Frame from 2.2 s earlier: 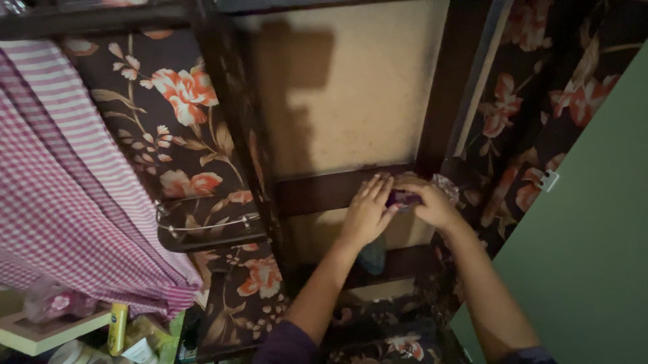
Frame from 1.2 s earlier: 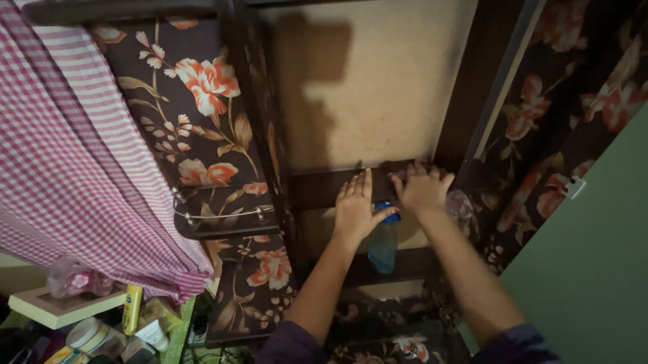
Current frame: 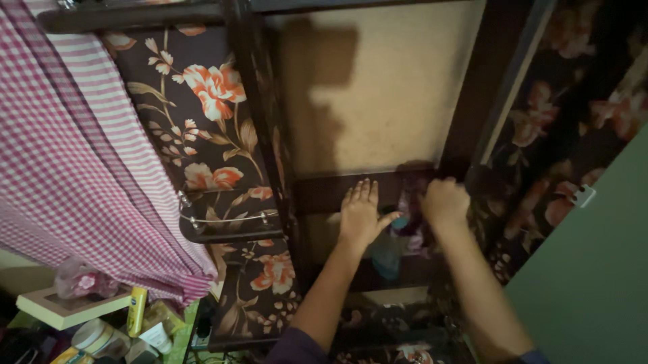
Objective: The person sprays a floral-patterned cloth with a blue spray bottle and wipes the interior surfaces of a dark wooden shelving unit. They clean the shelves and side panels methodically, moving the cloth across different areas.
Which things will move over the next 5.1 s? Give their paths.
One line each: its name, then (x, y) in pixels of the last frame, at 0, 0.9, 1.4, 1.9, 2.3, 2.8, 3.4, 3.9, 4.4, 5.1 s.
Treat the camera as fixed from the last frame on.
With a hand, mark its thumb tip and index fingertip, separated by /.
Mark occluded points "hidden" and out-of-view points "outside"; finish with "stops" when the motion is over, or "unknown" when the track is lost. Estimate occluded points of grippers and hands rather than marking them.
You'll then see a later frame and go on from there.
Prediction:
purple floral cloth: (415, 207) (420, 196) (402, 200) (352, 189) (345, 190) (379, 196) (439, 192) (491, 52) (473, 153) (476, 198)
left hand: (400, 215)/(371, 181) (403, 230)/(371, 174) (387, 219)/(355, 174) (345, 200)/(308, 170) (367, 220)/(328, 185) (413, 243)/(383, 197) (449, 255)/(428, 201) (428, 208)/(402, 167) (431, 193)/(397, 158) (428, 195)/(394, 166)
right hand: (415, 195)/(436, 193) (387, 196)/(400, 173) (365, 209)/(359, 178) (317, 201)/(312, 186) (321, 206)/(318, 192) (359, 213)/(345, 190) (439, 194)/(424, 169) (482, 77)/(511, 24) (466, 175)/(487, 135) (491, 197)/(498, 162)

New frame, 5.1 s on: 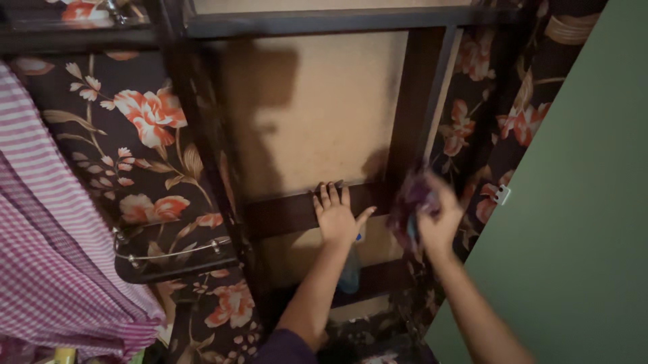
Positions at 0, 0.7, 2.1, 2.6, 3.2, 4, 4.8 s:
purple floral cloth: (413, 207) (422, 86) (443, 78) (435, 75) (423, 98) (415, 138) (412, 186)
left hand: (373, 208)/(340, 183) (369, 209)/(337, 187) (371, 209)/(339, 190) (369, 208)/(338, 190) (368, 208)/(338, 190) (368, 209)/(339, 184) (370, 210)/(357, 191)
right hand: (425, 205)/(428, 173) (427, 112)/(432, 64) (404, 69)/(405, 46) (393, 73)/(399, 49) (386, 100)/(394, 71) (383, 139)/(389, 113) (381, 188)/(383, 165)

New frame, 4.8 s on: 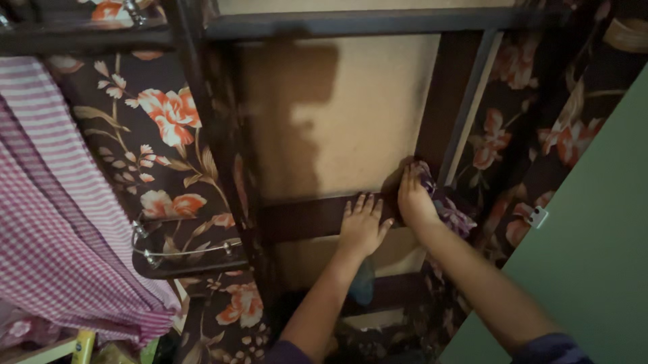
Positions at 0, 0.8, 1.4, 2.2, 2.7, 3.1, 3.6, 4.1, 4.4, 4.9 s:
purple floral cloth: (437, 197) (407, 211) (421, 156) (458, 57) (465, 81) (470, 110) (466, 71) (446, 88) (434, 109) (427, 161)
left hand: (391, 220)/(378, 199) (391, 235)/(376, 200) (391, 198)/(377, 159) (475, 108)/(468, 73) (475, 99)/(453, 55) (449, 92)/(443, 52) (442, 85)/(439, 54) (431, 107)/(428, 83) (416, 141)/(417, 118) (415, 177)/(416, 156)
right hand: (404, 197)/(407, 173) (391, 192)/(385, 189) (438, 104)/(443, 87) (426, 110)/(420, 73) (412, 119)/(458, 52) (457, 87)/(459, 48) (441, 109)/(444, 66) (432, 123)/(431, 80) (418, 147)/(421, 113) (415, 177)/(415, 147)

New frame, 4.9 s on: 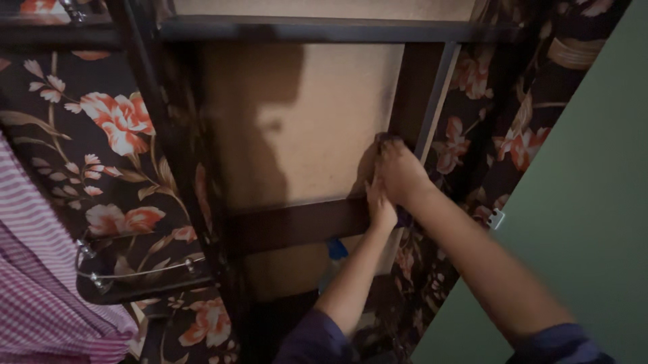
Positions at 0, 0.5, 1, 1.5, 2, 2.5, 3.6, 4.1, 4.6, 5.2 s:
purple floral cloth: (393, 167) (389, 175) (390, 184) (408, 204) (411, 196) (429, 133) (418, 29) (322, 35) (238, 37) (228, 26)
left hand: (382, 183)/(383, 162) (380, 188)/(380, 174) (380, 205)/(383, 203) (401, 233)/(391, 207) (430, 237)/(404, 193) (448, 186)/(415, 131) (460, 109)/(426, 20) (371, 113)/(316, 11) (290, 102)/(167, 10) (295, 117)/(190, 33)
right hand: (382, 182)/(381, 153) (381, 193)/(379, 167) (390, 210)/(390, 198) (404, 235)/(398, 209) (396, 218)/(409, 197) (404, 161)/(427, 134) (386, 64)/(408, 10) (269, 68)/(283, 14) (196, 76)/(200, 22) (219, 66)/(205, 15)

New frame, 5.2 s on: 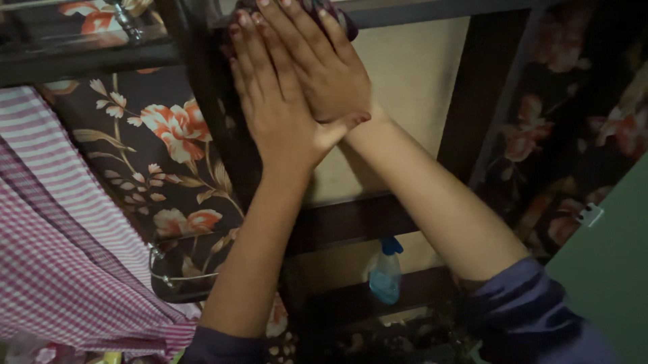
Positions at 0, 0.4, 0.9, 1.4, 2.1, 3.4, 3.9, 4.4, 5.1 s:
purple floral cloth: (299, 25) (355, 7) (478, 12) outside outside hidden (579, 7) outside outside
left hand: (367, 117)/(262, 38) (430, 110)/(345, 16) (525, 129)/(487, 10) (574, 123)/outside (638, 98)/outside unknown
right hand: (287, 68)/(275, 15) (355, 59)/(348, 4) (467, 57)/outside (498, 53)/outside (563, 34)/outside unknown

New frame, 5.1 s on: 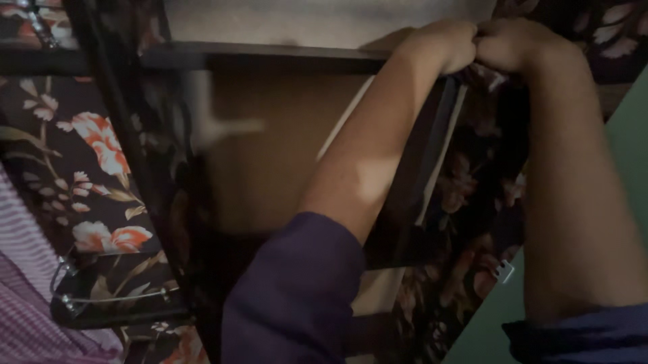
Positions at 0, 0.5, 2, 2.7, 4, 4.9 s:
purple floral cloth: (484, 71) (476, 73) (313, 64) (266, 48) (242, 55) (221, 39)
left hand: (468, 41)/(471, 38) (456, 44)/(459, 42) (279, 41)/(295, 27) (256, 27)/(248, 26) outside outside
right hand: (481, 44)/(481, 35) (472, 41)/(473, 28) (291, 31)/(296, 28) (231, 8)/outside (211, 30)/outside (235, 49)/(169, 4)

